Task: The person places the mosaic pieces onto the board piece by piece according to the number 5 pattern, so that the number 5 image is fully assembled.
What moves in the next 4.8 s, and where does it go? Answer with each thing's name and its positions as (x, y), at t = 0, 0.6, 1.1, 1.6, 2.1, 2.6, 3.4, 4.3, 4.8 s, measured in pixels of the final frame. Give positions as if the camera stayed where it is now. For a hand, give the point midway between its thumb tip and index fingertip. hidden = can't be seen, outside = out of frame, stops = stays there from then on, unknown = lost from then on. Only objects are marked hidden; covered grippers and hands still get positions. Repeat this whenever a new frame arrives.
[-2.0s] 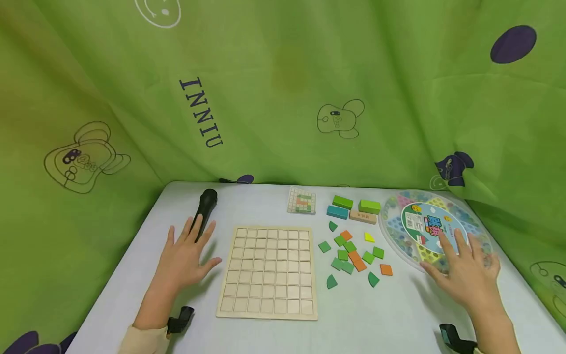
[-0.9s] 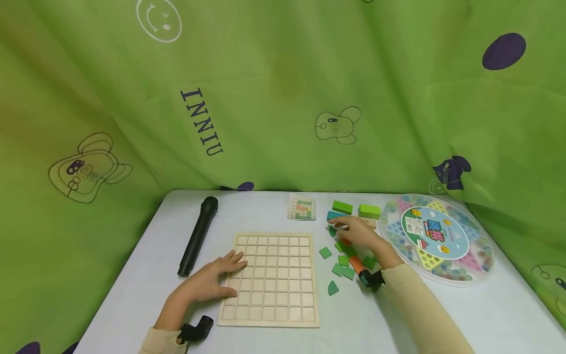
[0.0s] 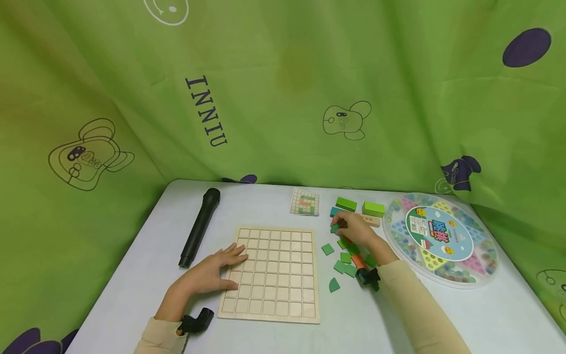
dark green quarter-circle tile: (334, 228) (309, 231) (267, 242) (262, 243) stops
orange square tile: (349, 237) (349, 237) (349, 237) (349, 237) (349, 237) (349, 237) (349, 237) (349, 235) (321, 236)
right hand: (334, 230) (310, 230) (268, 241) (262, 243) (262, 242) (289, 232) (353, 232) (350, 236) (322, 238)

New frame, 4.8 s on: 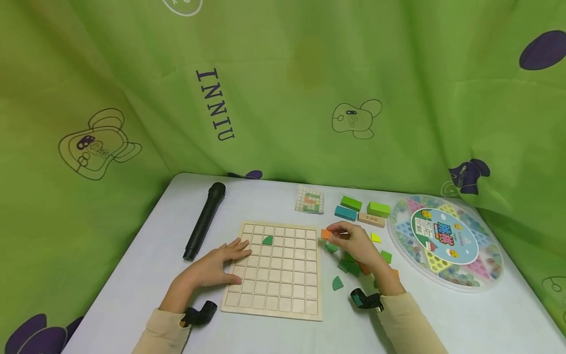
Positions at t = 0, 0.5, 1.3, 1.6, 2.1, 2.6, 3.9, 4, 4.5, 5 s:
orange square tile: (326, 234) (277, 243) (266, 250) stops
orange square tile: (367, 268) (367, 268) (367, 268) (367, 268) (367, 268) (367, 268) (356, 262) (345, 259) (285, 249) (266, 259)
right hand: (327, 236) (278, 245) (265, 252) (273, 246) (333, 251) (366, 269) (355, 264) (345, 262) (283, 251) (264, 261)

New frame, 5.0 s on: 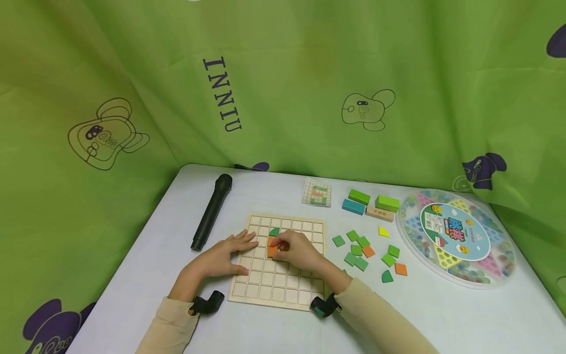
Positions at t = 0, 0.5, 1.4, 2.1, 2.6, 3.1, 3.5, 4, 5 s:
orange square tile: (368, 251) (368, 251) hidden (368, 253) (369, 253) (370, 254) (363, 245) (297, 242) (283, 254)
right hand: (271, 254) (269, 257) (362, 246) (369, 253) (370, 253) (371, 255) (362, 247) (297, 244) (294, 250)

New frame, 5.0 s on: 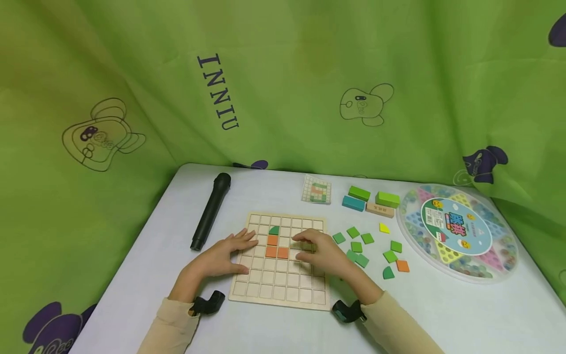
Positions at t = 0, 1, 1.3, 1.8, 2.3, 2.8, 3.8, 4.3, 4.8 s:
orange square tile: (402, 265) (402, 265) (403, 267) (371, 256) (310, 250) (295, 253) stops
dark green square tile: (339, 238) (339, 238) (339, 238) (339, 238) (339, 238) (339, 238) (339, 238) (338, 238) (325, 231)
right hand: (294, 249) (402, 267) (404, 268) (371, 258) (309, 252) (293, 256) (336, 235) (339, 238) (326, 231)

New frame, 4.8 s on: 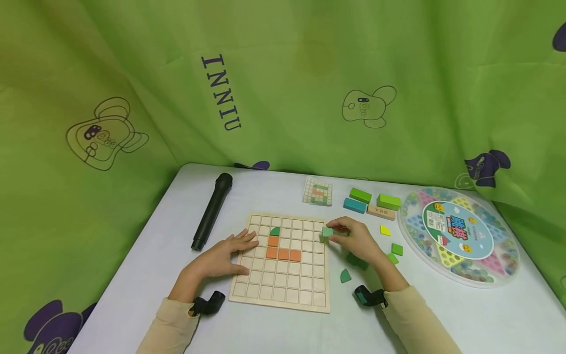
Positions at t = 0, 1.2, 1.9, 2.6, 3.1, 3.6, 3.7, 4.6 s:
dark green square tile: (326, 232) (286, 232) stops
light green square tile: (354, 234) (354, 234) (354, 234) (354, 234) (352, 231) (324, 230) (314, 231) (296, 233)
right hand: (327, 233) (284, 235) (326, 227) (354, 233) (353, 233) (324, 232) (315, 233) (295, 235)

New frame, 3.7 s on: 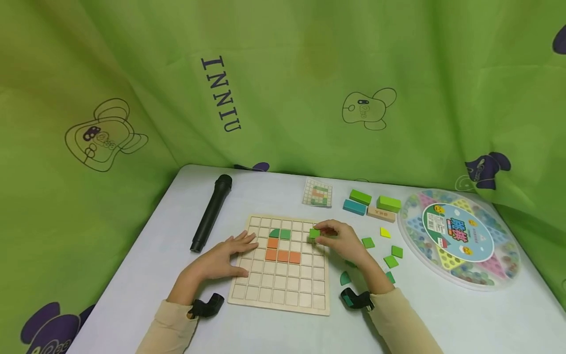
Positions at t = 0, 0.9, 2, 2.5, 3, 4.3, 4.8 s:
light green square tile: (314, 233) (296, 235) stops
light green square tile: (368, 242) (368, 242) (368, 242) (367, 240) (357, 235) (307, 236) (307, 236)
right hand: (315, 235) (295, 237) (366, 234) (370, 242) (359, 237) (309, 236) (364, 226)

